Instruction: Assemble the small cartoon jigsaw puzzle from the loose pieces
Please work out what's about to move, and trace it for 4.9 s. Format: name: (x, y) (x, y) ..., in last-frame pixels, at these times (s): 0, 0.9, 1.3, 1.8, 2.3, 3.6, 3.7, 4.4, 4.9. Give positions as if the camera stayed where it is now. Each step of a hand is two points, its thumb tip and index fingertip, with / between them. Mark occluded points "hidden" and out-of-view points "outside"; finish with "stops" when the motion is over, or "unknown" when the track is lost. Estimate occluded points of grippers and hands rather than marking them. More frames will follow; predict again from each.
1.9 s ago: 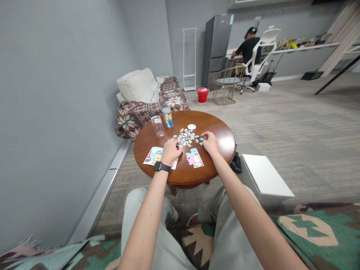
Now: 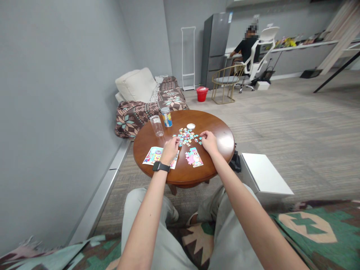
right hand: (204, 138)/(200, 136) (204, 138)/(200, 137) (204, 138)/(200, 137) (205, 141)/(200, 137) (204, 141)/(200, 137) (204, 140)/(200, 137) (203, 140)/(200, 137) (198, 143)/(194, 138) (198, 143)/(193, 138)

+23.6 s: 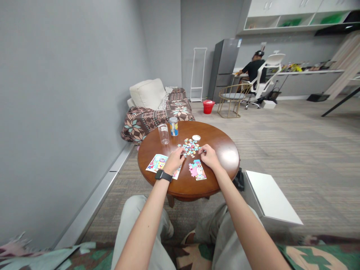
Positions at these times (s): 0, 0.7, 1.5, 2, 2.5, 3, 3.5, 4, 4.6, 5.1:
right hand: (203, 154)/(199, 154) (201, 153)/(198, 147) (201, 153)/(198, 149) (200, 153)/(198, 149) (200, 152)/(198, 149) (201, 153)/(198, 149) (200, 153)/(198, 150) (198, 152)/(198, 151) (199, 148)/(198, 152) (202, 148)/(198, 152)

